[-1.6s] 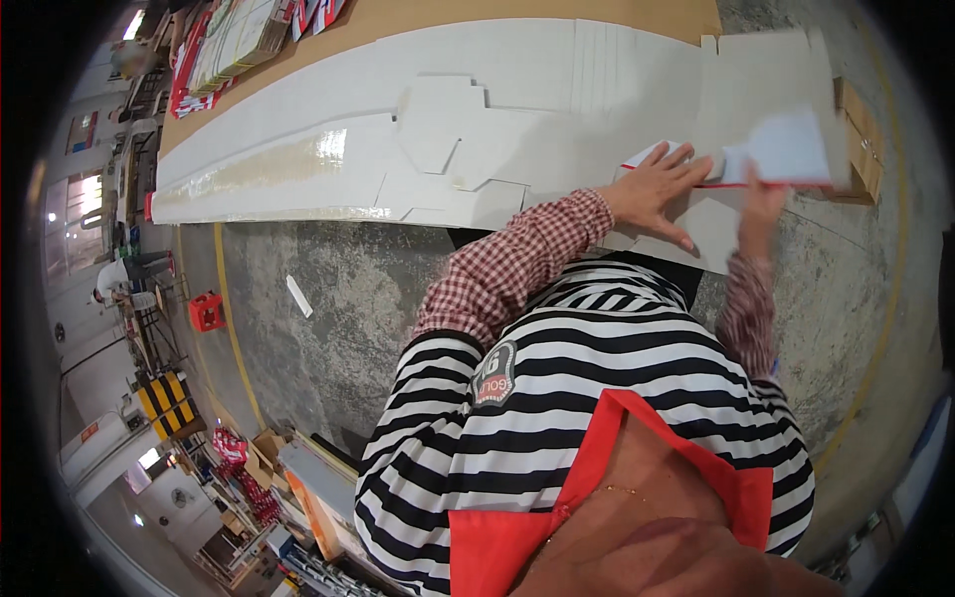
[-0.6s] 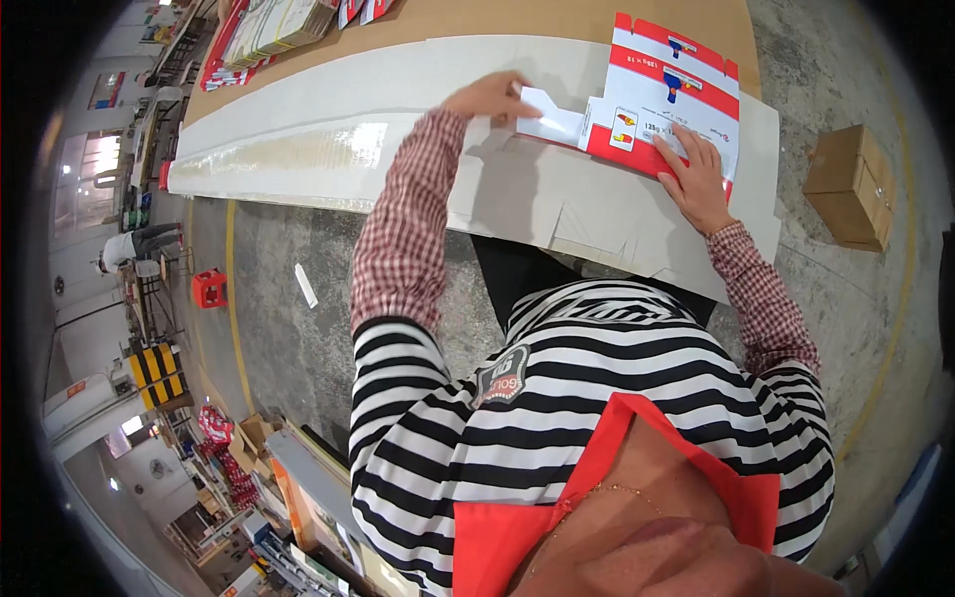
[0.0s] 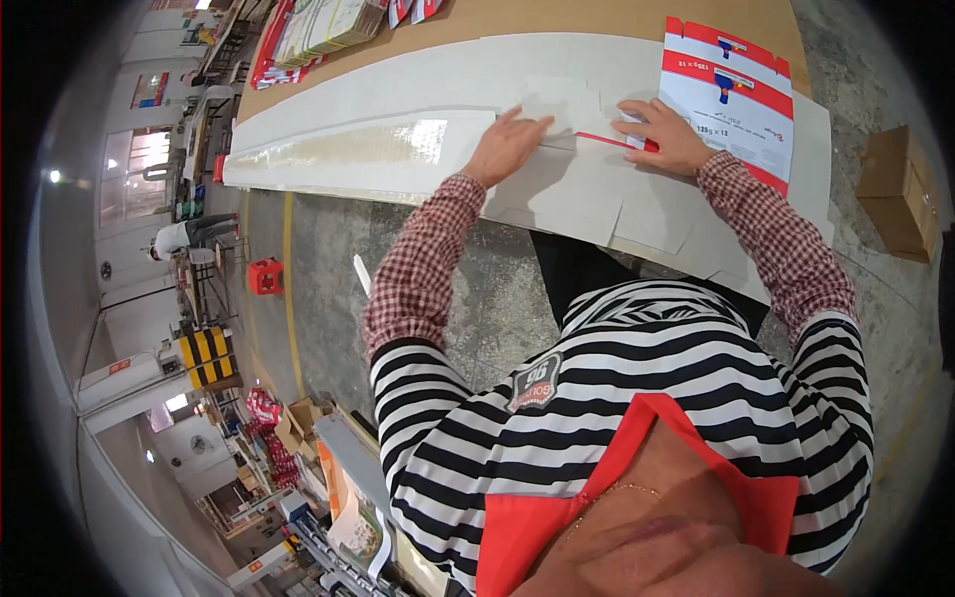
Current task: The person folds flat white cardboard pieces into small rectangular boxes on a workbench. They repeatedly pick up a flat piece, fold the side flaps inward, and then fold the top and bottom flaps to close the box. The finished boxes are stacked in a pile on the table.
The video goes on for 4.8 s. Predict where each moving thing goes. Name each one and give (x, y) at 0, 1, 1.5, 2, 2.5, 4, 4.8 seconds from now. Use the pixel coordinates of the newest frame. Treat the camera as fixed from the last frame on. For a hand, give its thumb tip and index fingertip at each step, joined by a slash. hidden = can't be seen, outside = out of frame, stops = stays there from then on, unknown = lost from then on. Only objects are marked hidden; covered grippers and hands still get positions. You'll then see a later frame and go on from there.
red and white printed carton: (701, 112) (717, 109) (718, 124) (720, 108) outside outside outside
red and white printed carton: hidden hidden hidden hidden hidden (690, 186) (696, 134)
left hand: (538, 153)/(551, 117) (642, 147)/(637, 85) (650, 135)/(640, 84) (628, 71)/(624, 52) (563, 58)/(534, 37) (594, 110)/(597, 91) (664, 205)/(698, 184)
right hand: (629, 155)/(618, 125) (673, 159)/(675, 105) (669, 173)/(672, 122) (810, 173)/(790, 169) (667, 34)/(677, 13) (774, 320)/(769, 245) (774, 239)/(784, 240)

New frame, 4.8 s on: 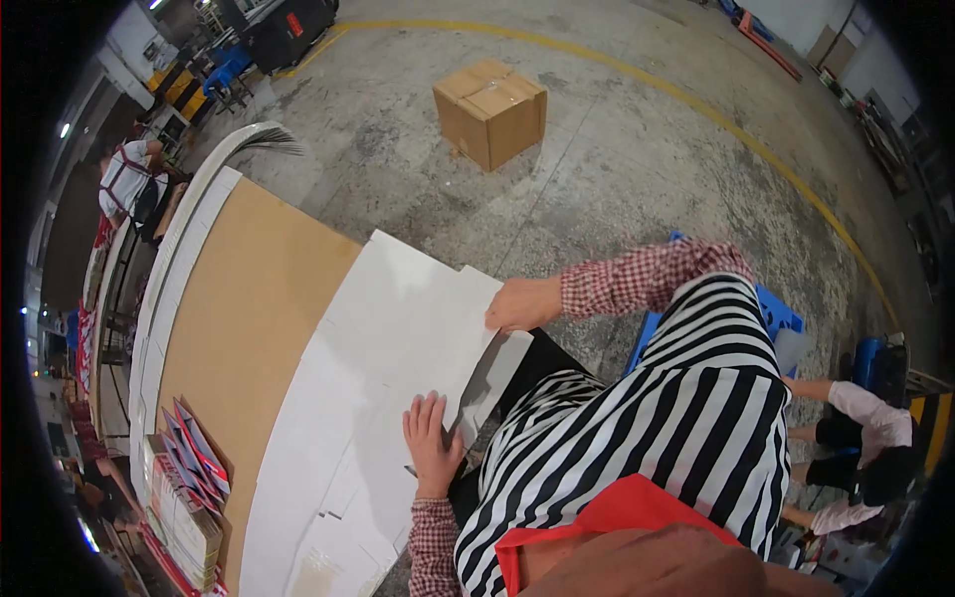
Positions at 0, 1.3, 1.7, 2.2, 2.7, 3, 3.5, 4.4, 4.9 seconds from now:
red and white printed carton: (403, 381) (409, 360) (408, 343) (367, 385) (354, 373) (350, 376) (358, 379) (351, 372) (349, 380)
left hand: (454, 431)/(442, 401) (476, 374)/(426, 347) (487, 357)/(430, 318) (403, 451)/(369, 436) (353, 461)/(343, 460) (379, 474)/(359, 462) (338, 500)/(328, 519) (381, 432)/(336, 418) (354, 401)/(326, 395)
right hand: (501, 335)/(504, 322) (455, 322)/(424, 299) (464, 221)/(453, 205) (391, 365)/(348, 369) (399, 382)/(369, 369) (376, 443)/(352, 436) (382, 446)/(357, 442) (396, 416)/(352, 401) (401, 367)/(374, 358)

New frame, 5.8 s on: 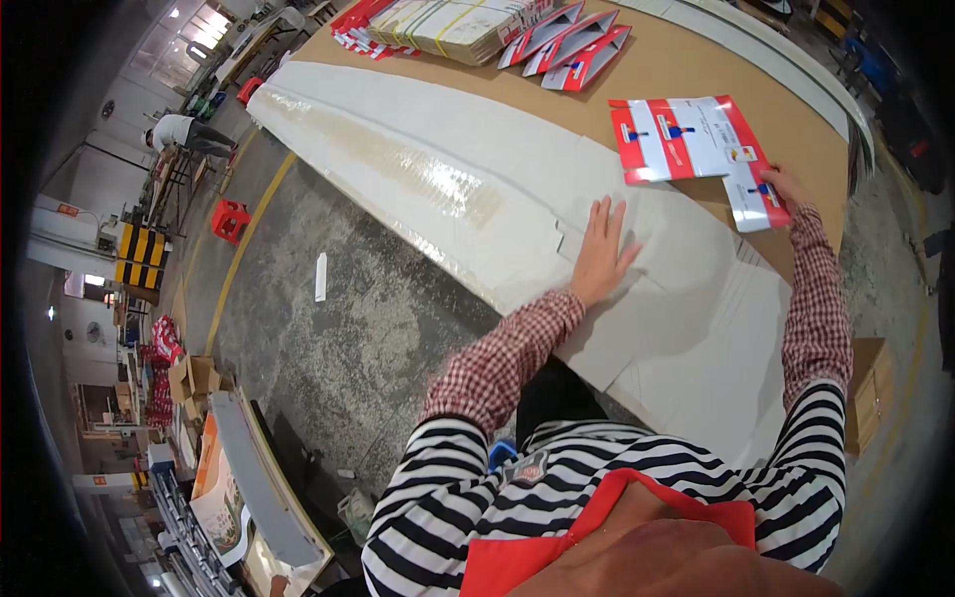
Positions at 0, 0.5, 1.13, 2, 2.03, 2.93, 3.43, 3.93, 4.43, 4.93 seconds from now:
red and white printed carton: (698, 149) (581, 68) (603, 73) stops
red and white printed carton: hidden hidden (692, 350) (708, 353) (710, 345) (703, 342) (698, 332) (715, 332) (717, 300) (751, 296)
left hand: (634, 246)/(618, 202) (660, 268)/(637, 209) (641, 253)/(620, 209) (689, 394)/(721, 380) (687, 405)/(719, 391) (725, 412)/(743, 391) (710, 353)/(710, 336) (706, 437)/(748, 383) (645, 377)/(673, 321) (669, 302)/(669, 287)
right hand: (755, 169)/(754, 162) (612, 68)/(633, 54) (723, 486)/(749, 413) (765, 468)/(770, 449) (766, 469)/(770, 452) (758, 419)/(775, 387) (745, 421)/(756, 389) (807, 447)/(813, 436) (728, 352)/(731, 304) (718, 359)/(745, 317)

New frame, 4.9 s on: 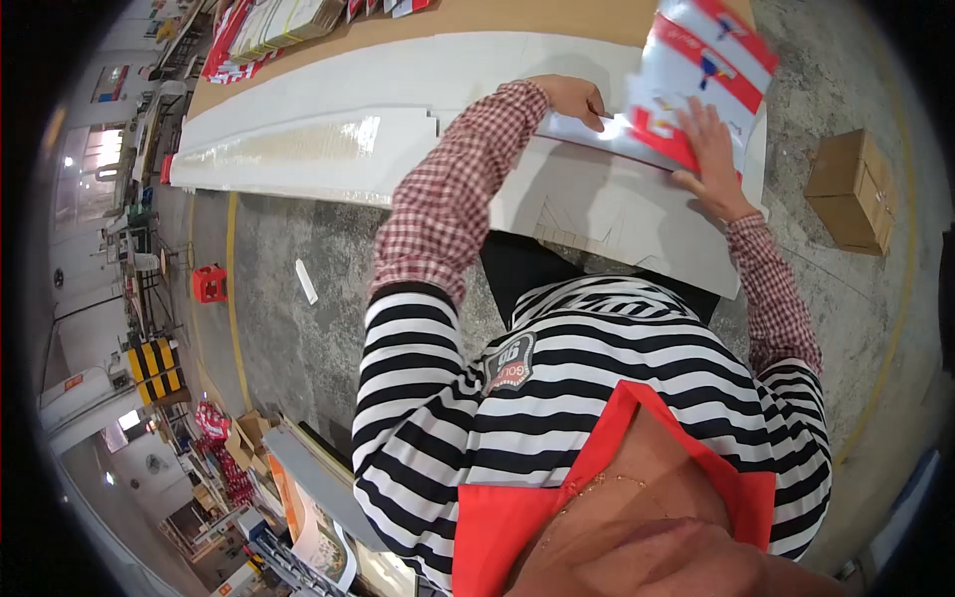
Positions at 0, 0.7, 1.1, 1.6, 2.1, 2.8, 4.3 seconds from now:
red and white printed carton: (686, 97) (663, 117) (666, 113) (683, 115) (681, 115) (675, 86) outside
left hand: (598, 128)/(595, 116) (513, 174)/(531, 136) (497, 109)/(448, 105) (608, 152)/(606, 98) (607, 149)/(603, 97) (585, 73)/(587, 45) (561, 96)/(519, 65)
right hand: (672, 164)/(681, 111) (592, 156)/(581, 124) (593, 161)/(581, 125) (613, 170)/(599, 128) (627, 172)/(634, 124) (745, 159)/(728, 142) (704, 217)/(679, 152)

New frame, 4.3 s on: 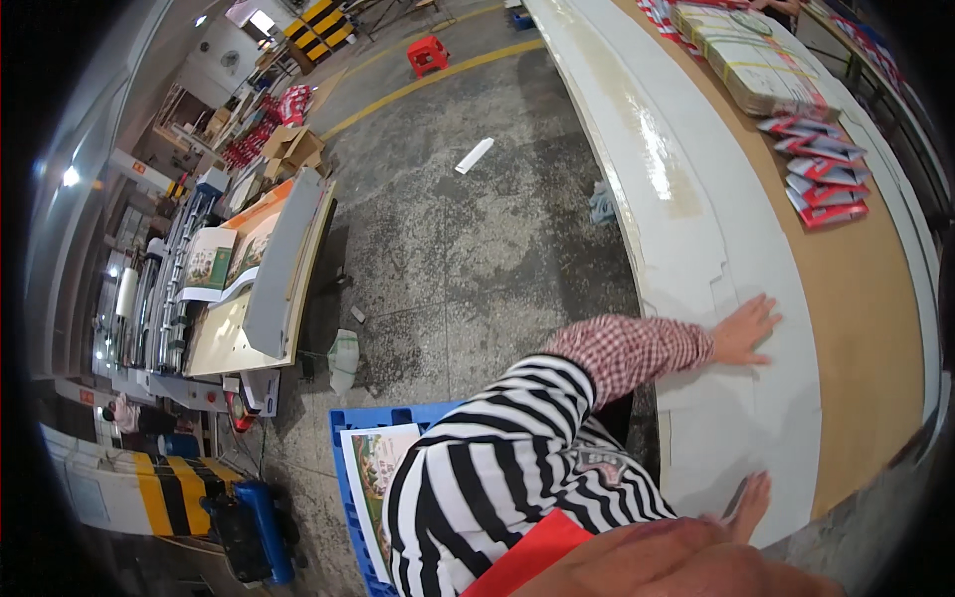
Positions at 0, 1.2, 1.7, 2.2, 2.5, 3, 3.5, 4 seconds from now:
red and white printed carton: (724, 433) (722, 450) (723, 453) (731, 448) (726, 453) (744, 498) (776, 454) (752, 461)
left hand: (765, 363)/(777, 314) (695, 495)/(707, 495) (703, 500)/(722, 498) (723, 456)/(733, 446) (674, 510)/(722, 499) (666, 531)/(732, 523) (680, 435)/(729, 422) (723, 426)/(739, 428)
right hand: (711, 516)/(755, 475) (690, 580)/(703, 565) (719, 547)/(751, 538) (698, 532)/(727, 515) (721, 544)/(752, 543) (742, 547)/(761, 553) (748, 493)/(785, 467) (762, 516)/(792, 517)

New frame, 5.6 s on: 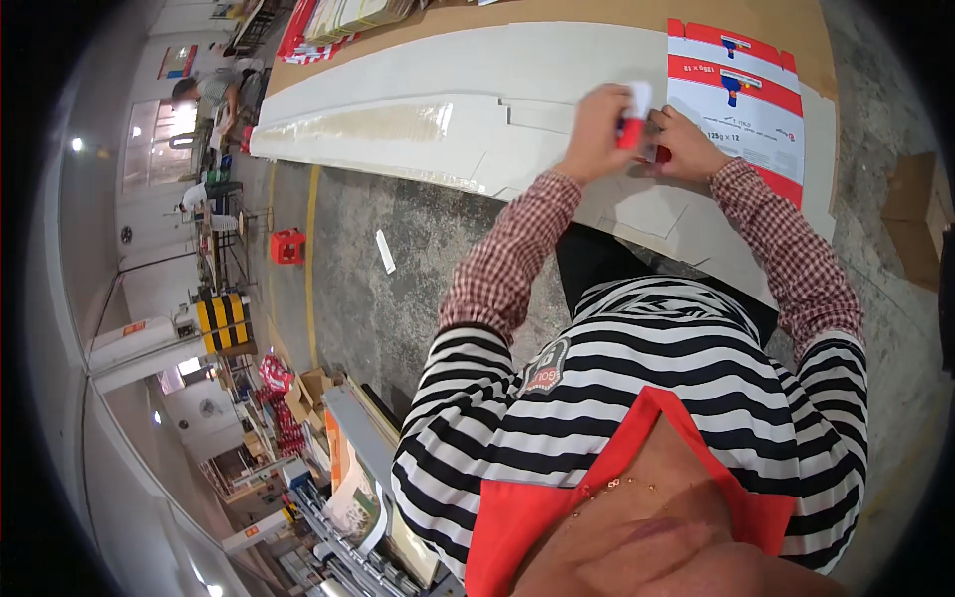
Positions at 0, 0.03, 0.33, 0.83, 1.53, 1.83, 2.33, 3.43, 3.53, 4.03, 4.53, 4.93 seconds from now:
red and white printed carton: (719, 116) (721, 116) (721, 114) (723, 114) (710, 53) outside outside outside stops
red and white printed carton: hidden hidden hidden hidden hidden hidden (633, 132) (699, 174) (700, 163) (721, 159) (720, 163) (701, 153)
left hand: (628, 133)/(616, 98) (643, 146)/(633, 101) (658, 172)/(648, 95) (666, 162)/(652, 100) (637, 67)/(614, 38) (584, 87)/(553, 61) (617, 93)/(575, 58) (659, 184)/(667, 150) (677, 198)/(690, 163) (736, 196)/(734, 191) (742, 247)/(763, 203) (712, 172)/(706, 159)
right hand: (654, 177)/(639, 140) (661, 177)/(644, 139) (685, 167)/(674, 116) (679, 180)/(679, 128) (695, 98)/(704, 77) outside outside (831, 277)/(821, 247) (840, 288)/(833, 260) (835, 237)/(848, 223) (786, 231)/(795, 186) (776, 227)/(781, 188)

